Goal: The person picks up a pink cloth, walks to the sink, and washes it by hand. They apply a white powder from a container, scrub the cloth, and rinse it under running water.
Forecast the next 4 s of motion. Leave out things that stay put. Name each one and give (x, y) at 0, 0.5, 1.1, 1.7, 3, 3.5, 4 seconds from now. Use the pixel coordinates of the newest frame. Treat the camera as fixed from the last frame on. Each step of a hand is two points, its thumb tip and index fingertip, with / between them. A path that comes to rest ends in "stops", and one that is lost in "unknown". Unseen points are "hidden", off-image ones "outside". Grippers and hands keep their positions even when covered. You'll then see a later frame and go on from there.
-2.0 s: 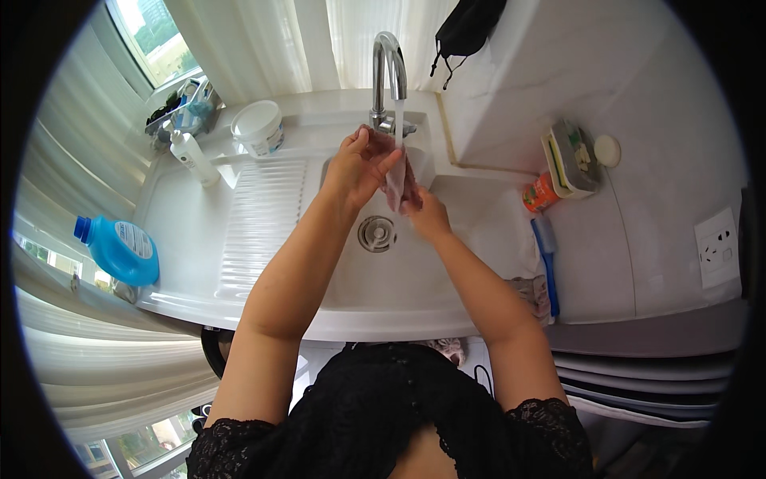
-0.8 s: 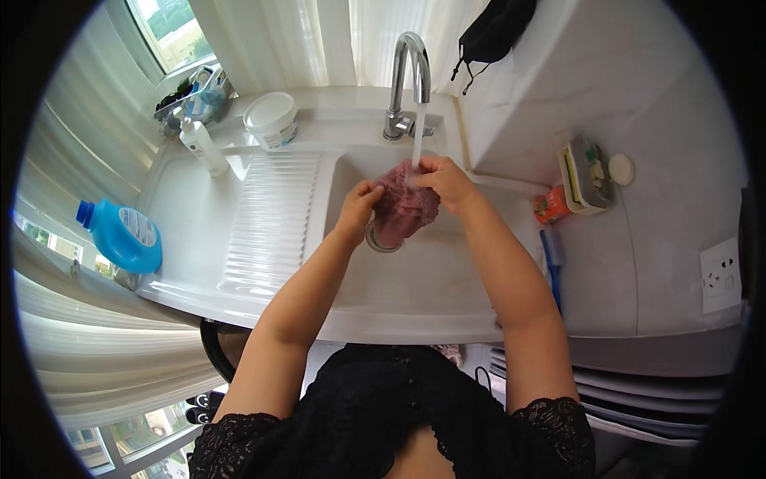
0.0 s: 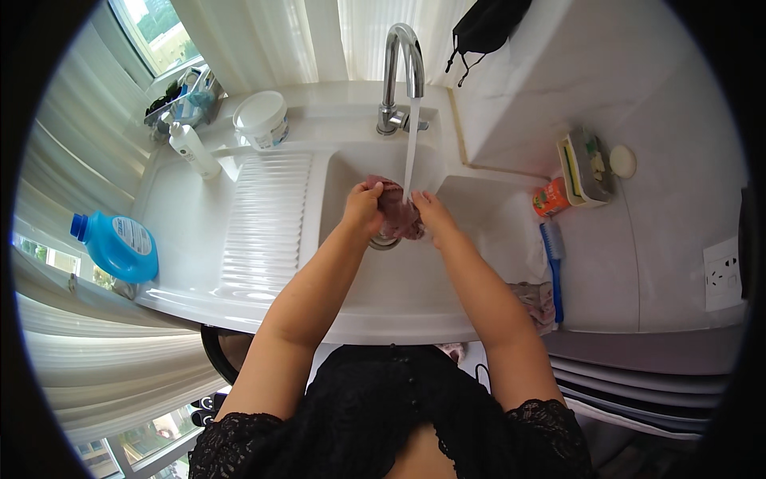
pink cloth: (396, 211) (389, 209) (391, 213) (392, 215) (396, 221) (399, 230) (381, 228)
left hand: (380, 182)/(383, 181) (377, 180)/(388, 184) (387, 178)/(386, 182) (390, 182)/(394, 190) (391, 198)/(401, 203) (392, 189)/(397, 203) (380, 198)/(378, 199)
right hand: (413, 189)/(413, 191) (407, 210)/(410, 203) (400, 211)/(401, 206) (409, 204)/(411, 204) (395, 203)/(401, 214) (405, 196)/(401, 204) (409, 205)/(409, 209)

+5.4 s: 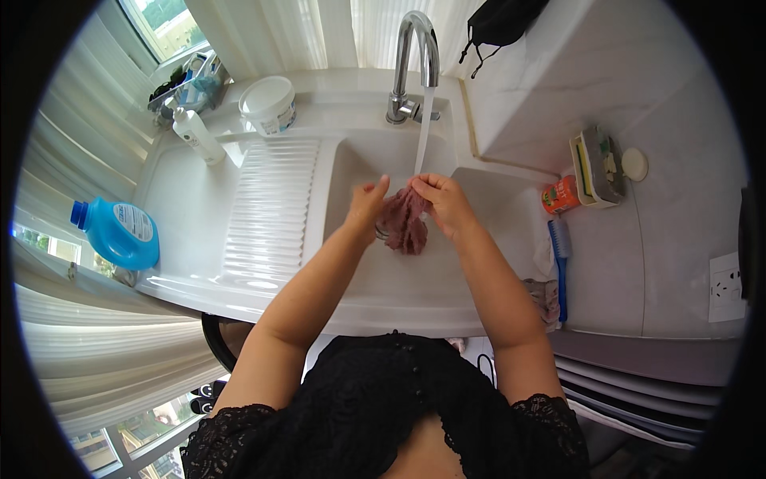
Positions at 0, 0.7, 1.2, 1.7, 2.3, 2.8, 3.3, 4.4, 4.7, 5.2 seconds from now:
pink cloth: (405, 219) (407, 215) (388, 216) (405, 192) (400, 208) (405, 200) (405, 232) (372, 201) (332, 178) (303, 204)
left hand: (387, 180)/(393, 188) (398, 185)/(418, 196) (376, 172)/(397, 189) (405, 156)/(413, 160) (382, 185)/(403, 187) (385, 178)/(407, 184) (396, 193)/(399, 197) (341, 196)/(341, 193) (272, 177)/(277, 165) (262, 207)/(256, 194)
right hand: (417, 179)/(410, 182) (412, 198)/(418, 194) (408, 195)/(404, 197) (420, 184)/(402, 190) (402, 189)/(402, 186) (403, 182)/(405, 190) (406, 192)/(404, 197) (396, 172)/(379, 174) (396, 173)/(395, 167) (350, 225)/(351, 223)

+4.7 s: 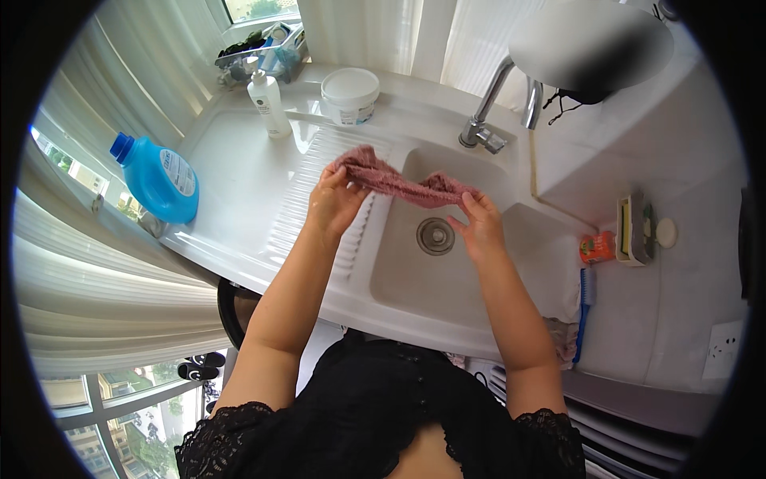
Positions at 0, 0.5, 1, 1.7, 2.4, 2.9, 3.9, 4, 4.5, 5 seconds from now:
pink cloth: (399, 183) (362, 202) (355, 199) (355, 199) (355, 199) (363, 202) (429, 199) (439, 206) (452, 225) (430, 239)
round white tub lid: (349, 85) (349, 85) (347, 85) (367, 59) (393, 126) stops
left hand: (343, 168)/(348, 157) (322, 195)/(318, 180) (349, 118)/(317, 102) (365, 122)/(326, 96) (350, 140)/(322, 114) (338, 208)/(329, 184) (408, 172)/(433, 175) (420, 176)/(442, 180) (414, 184)/(442, 195) (429, 224)/(438, 226)
right hand: (463, 194)/(461, 188) (407, 233)/(408, 231) (342, 110)/(348, 98) (368, 60)/(373, 64) (393, 95)/(400, 91) (356, 104)/(356, 103) (448, 221)/(453, 201) (454, 222)/(461, 205) (491, 216)/(475, 207) (423, 237)/(429, 229)

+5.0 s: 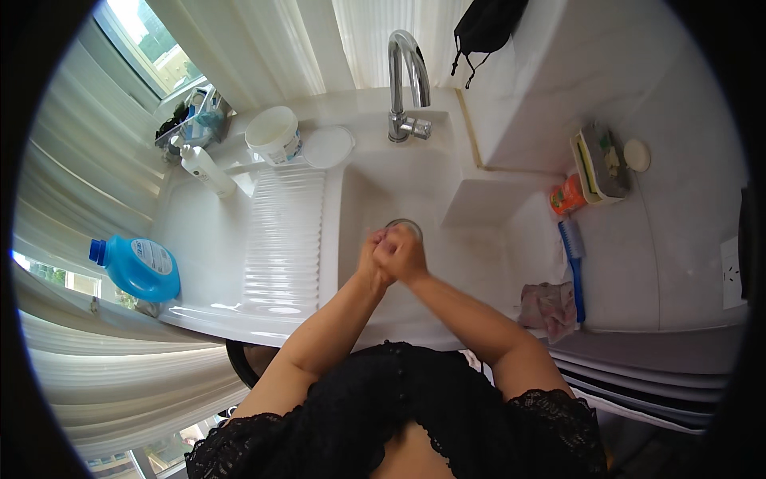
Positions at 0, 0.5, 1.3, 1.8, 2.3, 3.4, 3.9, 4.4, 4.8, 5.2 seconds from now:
pink cloth: (388, 245) (395, 249) (403, 237) (397, 258) (394, 247) (397, 265) (395, 255) (410, 242) (411, 246) (395, 243)
left hand: (384, 231)/(392, 230) (395, 227)/(406, 235) (377, 216)/(393, 215) (378, 219)/(405, 228) (394, 224)/(408, 230) (399, 234)/(411, 241) (401, 230)/(411, 234) (399, 233)/(405, 236) (379, 222)/(411, 233) (387, 218)/(400, 234)
right hand: (382, 245)/(386, 236) (392, 237)/(400, 240) (431, 222)/(408, 226) (397, 239)/(403, 241) (396, 234)/(402, 241) (391, 243)/(399, 248) (399, 233)/(404, 241) (437, 215)/(418, 228) (436, 210)/(418, 219) (387, 243)/(394, 244)

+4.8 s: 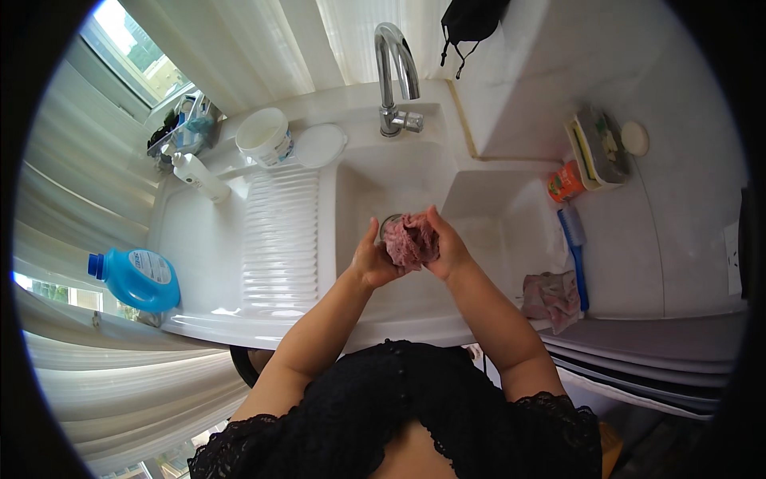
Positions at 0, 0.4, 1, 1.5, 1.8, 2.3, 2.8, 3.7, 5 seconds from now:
pink cloth: (409, 241) (393, 239) (389, 247) (402, 261) (397, 256) (390, 237) (409, 235) (426, 227) (387, 260)
left hand: (375, 218)/(409, 227) (384, 214)/(397, 229) (395, 228)/(402, 232) (404, 233)/(409, 234) (400, 229)/(408, 233) (397, 223)/(405, 228) (387, 207)/(408, 217) (395, 210)/(401, 201) (391, 221)/(407, 228)
right hand: (433, 203)/(414, 213) (384, 239)/(392, 240) (379, 243)/(392, 251) (394, 231)/(401, 238) (395, 230)/(403, 237) (392, 233)/(400, 242) (447, 214)/(450, 220) (455, 217)/(453, 210) (407, 222)/(415, 227)

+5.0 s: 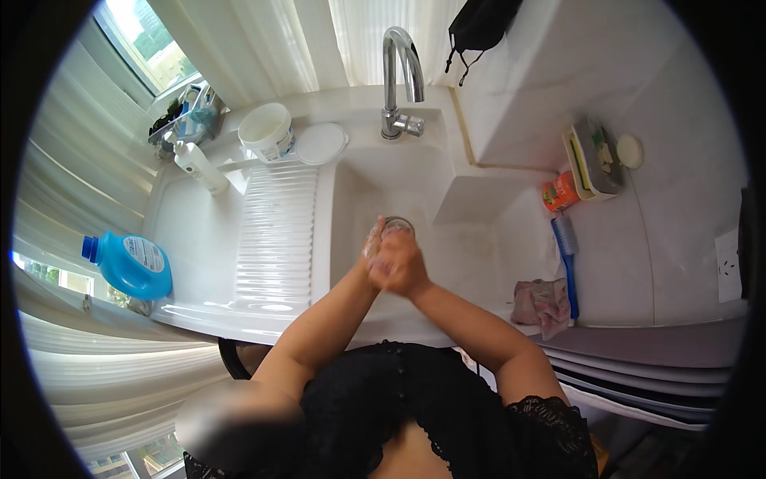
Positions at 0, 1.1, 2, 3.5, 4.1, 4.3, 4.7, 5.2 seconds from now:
pink cloth: (383, 260) (401, 250) (400, 243) (400, 261) (385, 258) (385, 256) (383, 256) (393, 224)
left hand: (389, 222)/(404, 230) (396, 228)/(409, 232) (384, 214)/(407, 225) (400, 232)/(406, 237) (399, 230)/(406, 235) (399, 228)/(406, 235) (396, 232)/(403, 231) (375, 196)/(402, 202)
right hand: (405, 223)/(412, 229) (401, 229)/(410, 230) (407, 221)/(416, 231) (394, 236)/(397, 237) (382, 248)/(388, 250) (389, 240)/(395, 242) (388, 240)/(394, 241) (415, 217)/(413, 218)

